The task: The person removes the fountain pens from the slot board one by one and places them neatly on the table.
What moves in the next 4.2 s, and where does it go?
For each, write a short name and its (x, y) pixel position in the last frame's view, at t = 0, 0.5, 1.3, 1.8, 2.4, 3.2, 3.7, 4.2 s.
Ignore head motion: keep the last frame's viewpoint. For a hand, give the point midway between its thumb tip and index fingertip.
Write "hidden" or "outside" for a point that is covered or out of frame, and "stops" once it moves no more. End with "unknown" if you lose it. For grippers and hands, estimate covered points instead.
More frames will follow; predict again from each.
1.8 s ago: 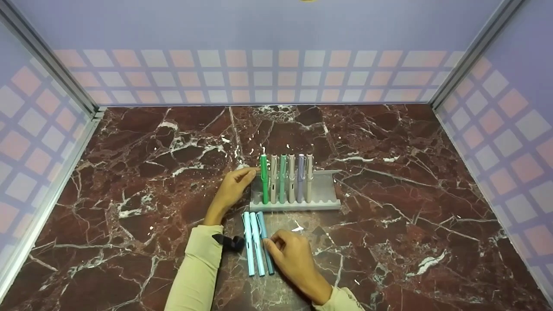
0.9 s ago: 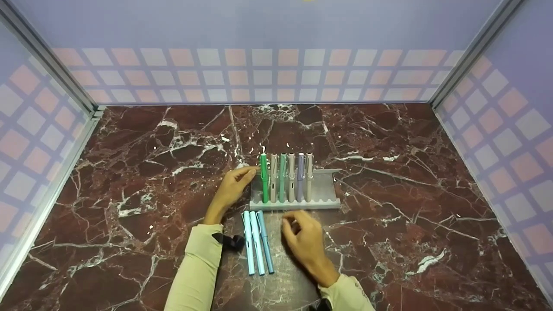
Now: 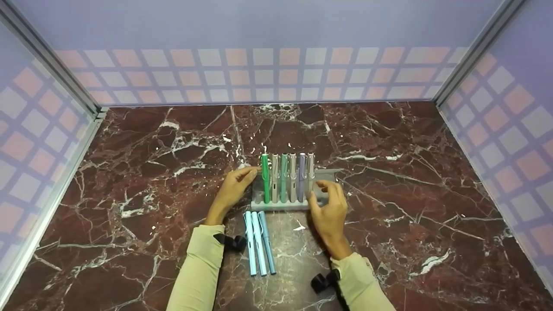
beige fountain pen: (310, 177) (310, 177) (314, 177) (332, 179) (333, 192) (350, 193) (347, 199) (335, 217)
right hand: (311, 184) (308, 183) (309, 184) (321, 184) (325, 195) (342, 196) (339, 202) (327, 219)

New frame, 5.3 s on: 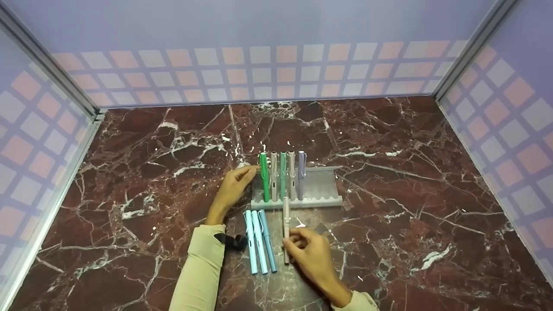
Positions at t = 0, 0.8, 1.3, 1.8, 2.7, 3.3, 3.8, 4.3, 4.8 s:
beige fountain pen: (286, 231) (278, 234) (279, 237) stops
right hand: (281, 233) (274, 237) (276, 241) (276, 243) (304, 192) (306, 180) (300, 179) stops

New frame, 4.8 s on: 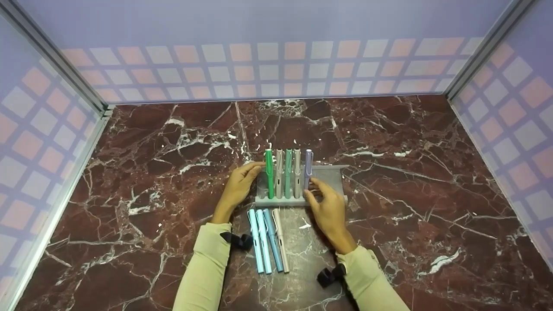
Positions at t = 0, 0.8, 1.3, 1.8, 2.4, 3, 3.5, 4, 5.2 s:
lavender fountain pen: (308, 174) (315, 174) (322, 179) (322, 195) (329, 208) (310, 218) (292, 225) (293, 229) (290, 236)
right hand: (305, 181) (309, 179) (314, 185) (315, 200) (322, 214) (305, 221) (288, 230) (290, 234) (287, 241)

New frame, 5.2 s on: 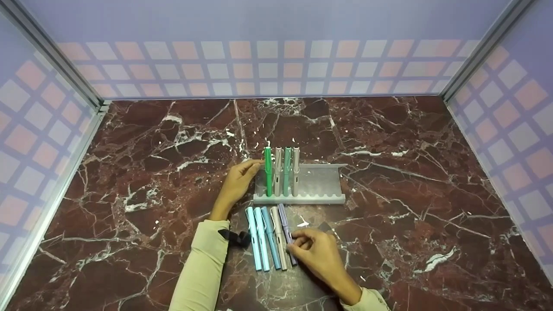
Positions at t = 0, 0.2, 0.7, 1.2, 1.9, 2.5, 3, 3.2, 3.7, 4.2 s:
right hand: (285, 239) (285, 238) (287, 236) (286, 237) (291, 225) (296, 202) (298, 183) (298, 179) (292, 181) (292, 184)

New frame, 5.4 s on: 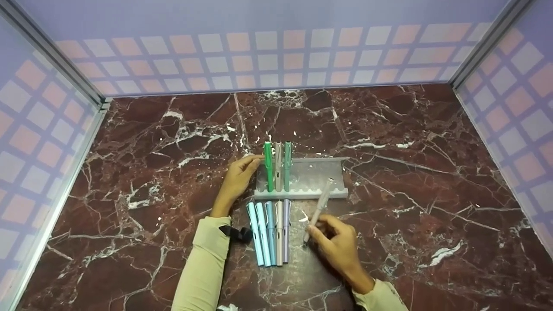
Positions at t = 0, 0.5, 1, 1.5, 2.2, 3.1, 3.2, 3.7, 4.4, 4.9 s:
beige fountain pen: (318, 213) (311, 215) (304, 221) (301, 226) (300, 229) (299, 231) stops
right hand: (307, 222) (302, 224) (298, 230) (297, 234) (301, 237) (300, 238) (299, 239) (296, 241) stops

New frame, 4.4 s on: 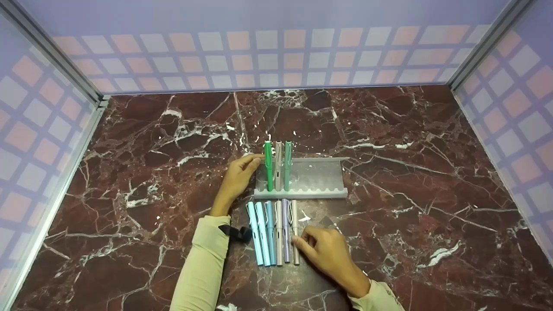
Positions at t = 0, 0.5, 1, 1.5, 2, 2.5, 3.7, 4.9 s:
sage green fountain pen: (287, 166) (287, 166) (287, 166) (287, 166) (287, 166) (287, 166) (297, 164) (323, 193)
right hand: (295, 238) (294, 238) (296, 230) (306, 206) (328, 175) (319, 164) (289, 176) (324, 188)

